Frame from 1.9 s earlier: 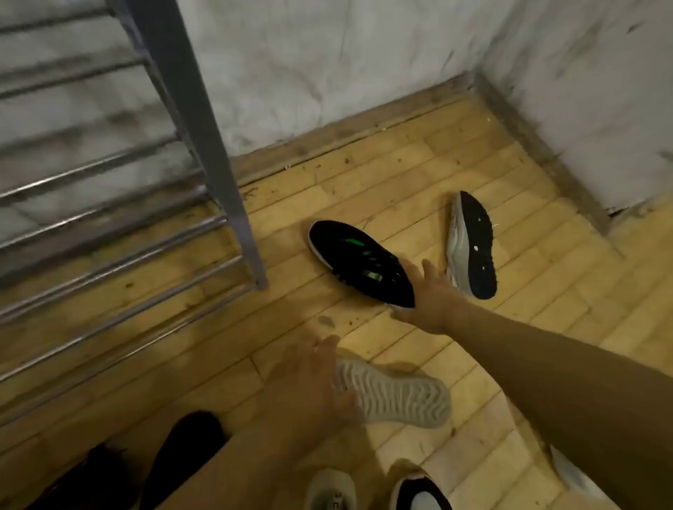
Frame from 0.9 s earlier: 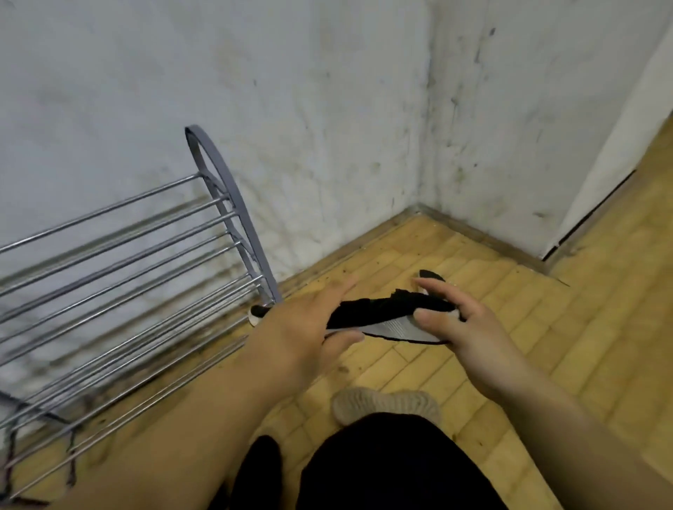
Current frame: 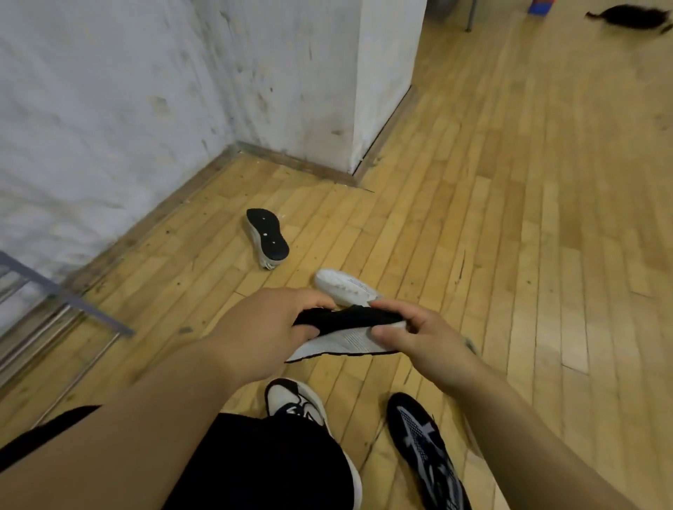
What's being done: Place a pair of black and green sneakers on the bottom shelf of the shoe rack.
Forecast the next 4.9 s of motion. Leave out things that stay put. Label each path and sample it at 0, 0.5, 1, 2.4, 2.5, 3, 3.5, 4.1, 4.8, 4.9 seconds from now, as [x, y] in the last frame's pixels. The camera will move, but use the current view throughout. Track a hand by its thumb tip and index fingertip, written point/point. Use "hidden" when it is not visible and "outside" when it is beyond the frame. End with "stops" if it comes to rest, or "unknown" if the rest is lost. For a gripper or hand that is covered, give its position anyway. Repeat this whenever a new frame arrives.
black and green sneaker: [334, 332] [177, 293] outside hidden outside outside outside outside outside outside
left hand: [315, 322]/[338, 302] [175, 280]/[196, 254] outside unknown
right hand: [371, 331]/[368, 306] [251, 280]/[241, 255] outside outside outside outside outside outside outside outside

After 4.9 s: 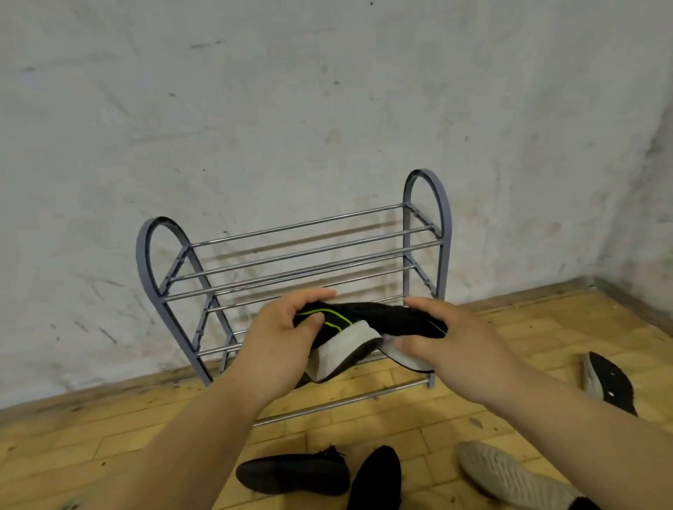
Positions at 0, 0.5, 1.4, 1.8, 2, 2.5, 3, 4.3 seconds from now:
black and green sneaker: [389, 324] [377, 285] [365, 254] [363, 253] [363, 257] [360, 262] [356, 258] [394, 299]
black and green sneaker: [334, 342] [289, 278] [294, 262] [294, 267] [296, 269] [295, 273] [296, 270] [334, 305]
left hand: [317, 311]/[338, 289] [258, 254]/[270, 226] [313, 267]/[307, 246] [318, 277]/[280, 253] [306, 276]/[271, 260] [308, 305]/[281, 262] [302, 302]/[278, 270] [333, 350]/[317, 298]
right hand: [394, 336]/[400, 292] [397, 288]/[401, 260] [363, 277]/[387, 244] [360, 277]/[382, 245] [367, 279]/[379, 250] [382, 288]/[384, 254] [373, 291]/[380, 263] [424, 340]/[416, 295]

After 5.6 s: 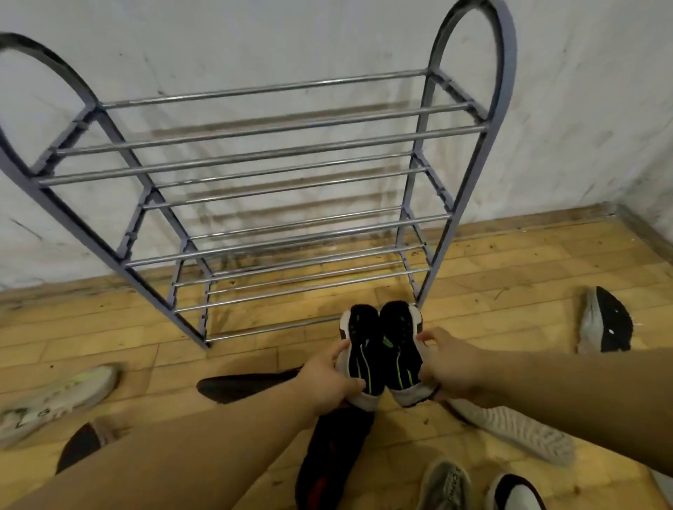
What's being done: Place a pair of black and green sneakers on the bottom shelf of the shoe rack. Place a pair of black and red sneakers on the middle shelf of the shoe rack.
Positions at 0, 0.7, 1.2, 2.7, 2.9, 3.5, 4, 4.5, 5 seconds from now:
black and green sneaker: [404, 351] [378, 282] [380, 267] [399, 284] stops
black and green sneaker: [363, 353] [350, 301] [346, 271] [361, 286] stops
black and red sneaker: [332, 457] [332, 457] [332, 457] [332, 457] [332, 457] [339, 433] [339, 431] [342, 432] [447, 368]
black sneaker with orange mark and gray sole: [250, 386] [250, 386] [250, 386] [250, 386] [250, 386] [250, 414] [249, 415] [251, 415] [276, 444]
left hand: [364, 386]/[350, 338] [356, 337]/[339, 305] [352, 306]/[341, 275] [360, 356]/[347, 328] [356, 401]/[353, 358] [319, 406]/[308, 382] [319, 408]/[311, 386] [327, 404]/[316, 381] [448, 358]/[408, 278]
right hand: [419, 381]/[412, 338] [403, 323]/[401, 297] [398, 307]/[398, 282] [393, 366]/[398, 334] [376, 388]/[378, 361] [362, 385]/[358, 364] [363, 376]/[353, 362] [376, 375]/[363, 367] [502, 274]/[478, 260]

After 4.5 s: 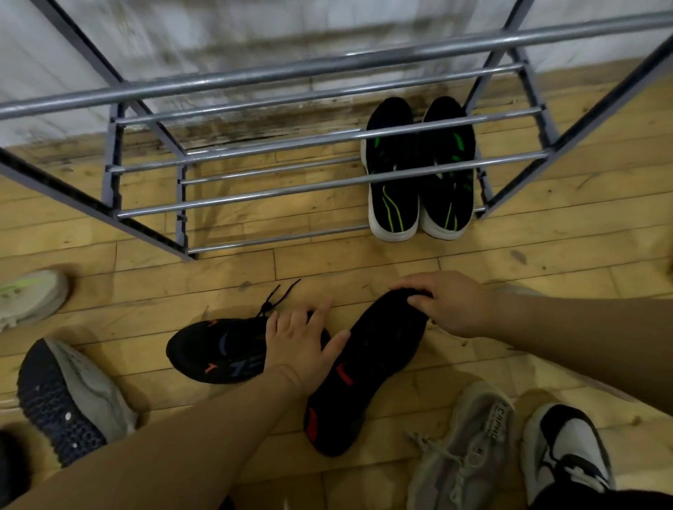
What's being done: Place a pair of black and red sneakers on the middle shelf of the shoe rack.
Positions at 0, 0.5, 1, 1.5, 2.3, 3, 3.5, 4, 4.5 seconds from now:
black sneaker with orange mark and gray sole: [240, 349] [271, 323] stops
left hand: [343, 329]/[327, 294] outside/[640, 122] unknown
right hand: [410, 293]/[391, 281] outside unknown

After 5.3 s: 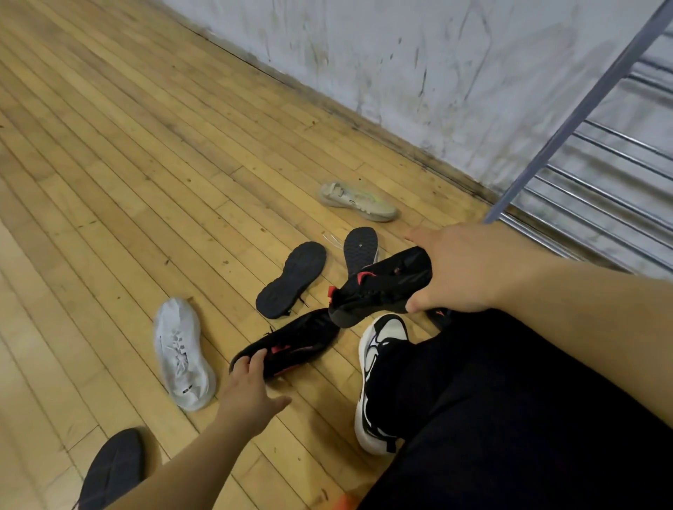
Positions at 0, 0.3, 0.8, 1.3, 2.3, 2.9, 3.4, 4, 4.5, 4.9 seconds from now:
black and red sneaker: [380, 286] [389, 275] [382, 267] [586, 151] outside outside outside outside outside outside
black and red sneaker: [286, 344] [300, 335] [317, 327] [525, 139] outside outside outside outside outside outside
left hand: [293, 394]/[261, 346] [303, 365]/[288, 314] [305, 370]/[290, 321] [406, 227]/[402, 155] outside outside outside outside outside outside
right hand: [397, 309]/[405, 246] [406, 295]/[414, 231] [403, 281]/[409, 219] [624, 178]/outside outside outside outside outside outside outside

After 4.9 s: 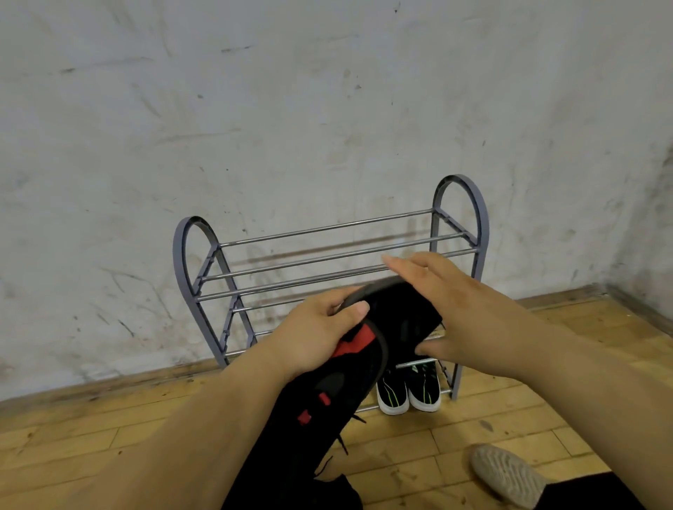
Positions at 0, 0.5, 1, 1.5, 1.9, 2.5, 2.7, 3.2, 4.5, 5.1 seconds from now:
black and red sneaker: [400, 318] [371, 254] [336, 293] [329, 311] [324, 308] [319, 307] [320, 306] [322, 310] [361, 281] [394, 264]
black and red sneaker: [316, 410] [360, 385] [431, 382] [438, 391] [433, 309] [431, 274] [428, 254] [409, 257] [400, 227] [441, 232]
left hand: [365, 302]/[377, 290] [343, 258]/[355, 247] [314, 267]/[299, 250] [308, 279]/[304, 242] [299, 274]/[298, 237] [292, 270]/[287, 233] [295, 269]/[286, 233] [299, 271]/[293, 243] [345, 260]/[311, 220] [423, 298]/[381, 218]
right hand: [412, 349]/[389, 257] [377, 315]/[377, 274] [403, 320]/[383, 271] [439, 306]/[431, 268] [474, 254]/[471, 234] [494, 256]/[502, 228] [485, 253]/[500, 237] [435, 266]/[467, 251] [403, 259]/[416, 228] [434, 254]/[449, 231]

